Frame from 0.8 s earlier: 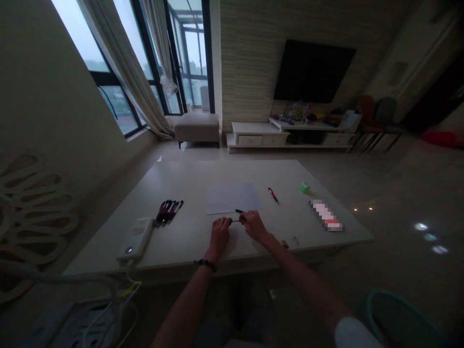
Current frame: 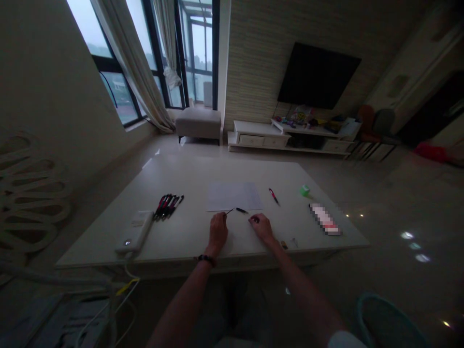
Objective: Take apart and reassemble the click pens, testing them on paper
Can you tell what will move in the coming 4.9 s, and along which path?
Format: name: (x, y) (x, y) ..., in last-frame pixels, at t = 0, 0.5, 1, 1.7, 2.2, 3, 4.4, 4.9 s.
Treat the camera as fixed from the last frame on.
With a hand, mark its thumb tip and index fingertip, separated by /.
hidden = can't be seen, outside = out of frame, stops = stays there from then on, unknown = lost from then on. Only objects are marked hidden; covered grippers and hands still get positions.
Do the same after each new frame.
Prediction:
blue click pen: (224, 215) hidden hidden hidden hidden (234, 220) (236, 223) (235, 225)
thin ink refill: (229, 211) (234, 215) (238, 218) (236, 219) (236, 218) hidden hidden hidden
black pen grip section: (242, 211) (242, 211) (242, 211) (242, 211) (241, 211) (242, 219) (240, 223) hidden
left hand: (225, 218)/(227, 216) (228, 223)/(232, 221) (231, 224)/(234, 222) (232, 226)/(236, 223) (230, 224)/(233, 222) (234, 225)/(236, 221) (236, 228)/(237, 226) (235, 228)/(238, 224)
right hand: (250, 218)/(251, 218) (244, 214)/(243, 215) (244, 217)/(242, 216) (238, 222)/(235, 219) (245, 212)/(244, 211) (243, 219)/(241, 218) (243, 218)/(246, 229) unknown

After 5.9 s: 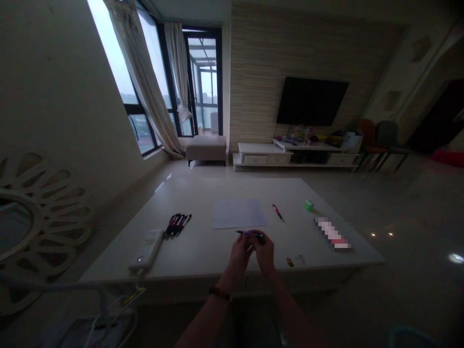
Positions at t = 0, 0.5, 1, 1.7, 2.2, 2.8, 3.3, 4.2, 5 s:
blue click pen: (250, 234) (274, 217) (265, 201) (263, 193) (262, 204) (262, 206) (266, 201) (281, 211) (281, 211)
black click pen: hidden hidden hidden hidden hidden hidden hidden (188, 225) (227, 231)
left hand: (248, 233)/(253, 234) (226, 236)/(225, 226) stops
right hand: (253, 233)/(253, 233) (283, 206)/(282, 214) (275, 191)/(274, 199) (264, 186)/(259, 189) (253, 202)/(252, 205) (254, 209)/(254, 211) (261, 204)/(265, 197) (293, 227)/(294, 227) (240, 231)/(239, 244)

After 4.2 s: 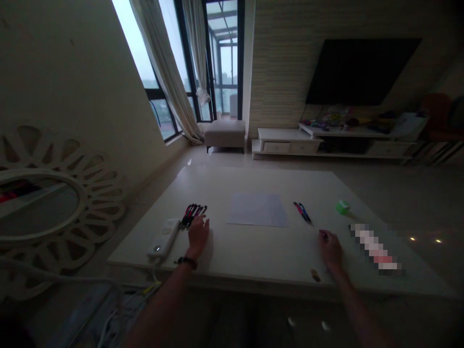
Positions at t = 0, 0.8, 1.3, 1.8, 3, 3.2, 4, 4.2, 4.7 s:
black click pen: (202, 217) (242, 232) (256, 240) (257, 245) (254, 242) stops
left hand: (209, 221)/(208, 218) (250, 236)/(249, 238) (254, 245)/(256, 241) (255, 245)/(255, 253) (251, 245)/(253, 244) stops
right hand: (321, 232)/(321, 232) (258, 234)/(256, 247) (269, 237)/(268, 250) (266, 236)/(265, 249) (260, 241)/(262, 243) stops

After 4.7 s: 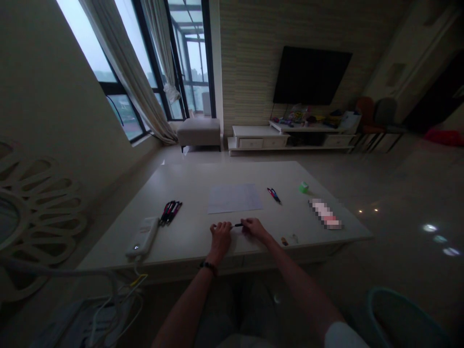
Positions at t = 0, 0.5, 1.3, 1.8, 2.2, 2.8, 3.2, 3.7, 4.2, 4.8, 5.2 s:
black pen grip section: (239, 224) (238, 225) (238, 223) (243, 223) (246, 213) stops
thin ink refill: hidden hidden hidden (236, 224) (237, 222) (238, 224) (237, 223) (240, 223) (244, 217) stops
left hand: (230, 228)/(232, 227) (230, 228)/(232, 228) (231, 230)/(235, 223) (228, 230)/(233, 227) (227, 230)/(232, 227) (227, 230)/(232, 227) (227, 230)/(232, 227) (228, 230)/(231, 228) (234, 229)/(236, 229) (199, 231)/(199, 228) (236, 229)/(238, 223)
right hand: (240, 222)/(241, 225) (239, 222)/(241, 225) (241, 222)/(243, 220) (248, 221)/(250, 220) (250, 211)/(252, 210) (244, 224)/(244, 224) (249, 217)/(247, 216) (250, 222)/(248, 223) (258, 217)/(256, 216) (295, 226)/(294, 226) (270, 224)/(268, 223)

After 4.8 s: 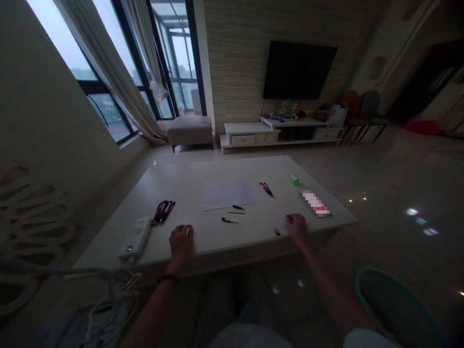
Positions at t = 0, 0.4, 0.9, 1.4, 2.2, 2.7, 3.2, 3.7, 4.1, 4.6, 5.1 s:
black click pen: (228, 220) (232, 218) (220, 213) (224, 213) (227, 216) stops
left hand: (193, 229)/(193, 225) (230, 224)/(231, 219) (218, 220)/(222, 214) (223, 217)/(224, 215) (226, 220)/(229, 219) (224, 217)/(226, 218) (225, 219)/(227, 218) stops
right hand: (287, 217)/(286, 217) (262, 217)/(261, 216) (240, 214)/(239, 213) (240, 212)/(235, 211) (239, 209)/(238, 208) (235, 210)/(237, 208) (241, 205)/(240, 204) (239, 211)/(240, 209) (240, 209)/(238, 209) stops

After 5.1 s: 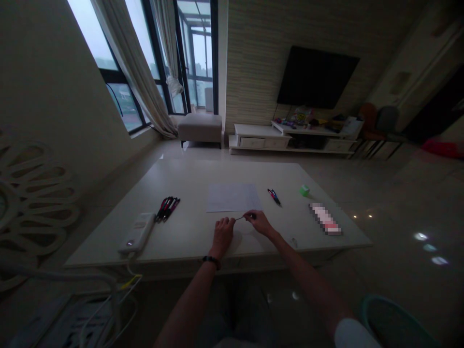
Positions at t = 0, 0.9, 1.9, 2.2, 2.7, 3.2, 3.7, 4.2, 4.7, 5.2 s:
black pen grip section: (251, 216) (262, 214) (248, 219) (247, 220) (247, 220) (241, 221) stops
right hand: (245, 217)/(243, 217) (258, 209)/(257, 216) (248, 221)/(245, 220) (246, 222)/(243, 220) (247, 222)/(244, 220) (240, 225)/(235, 216) (243, 221)/(243, 224) (243, 218)/(246, 228) stops

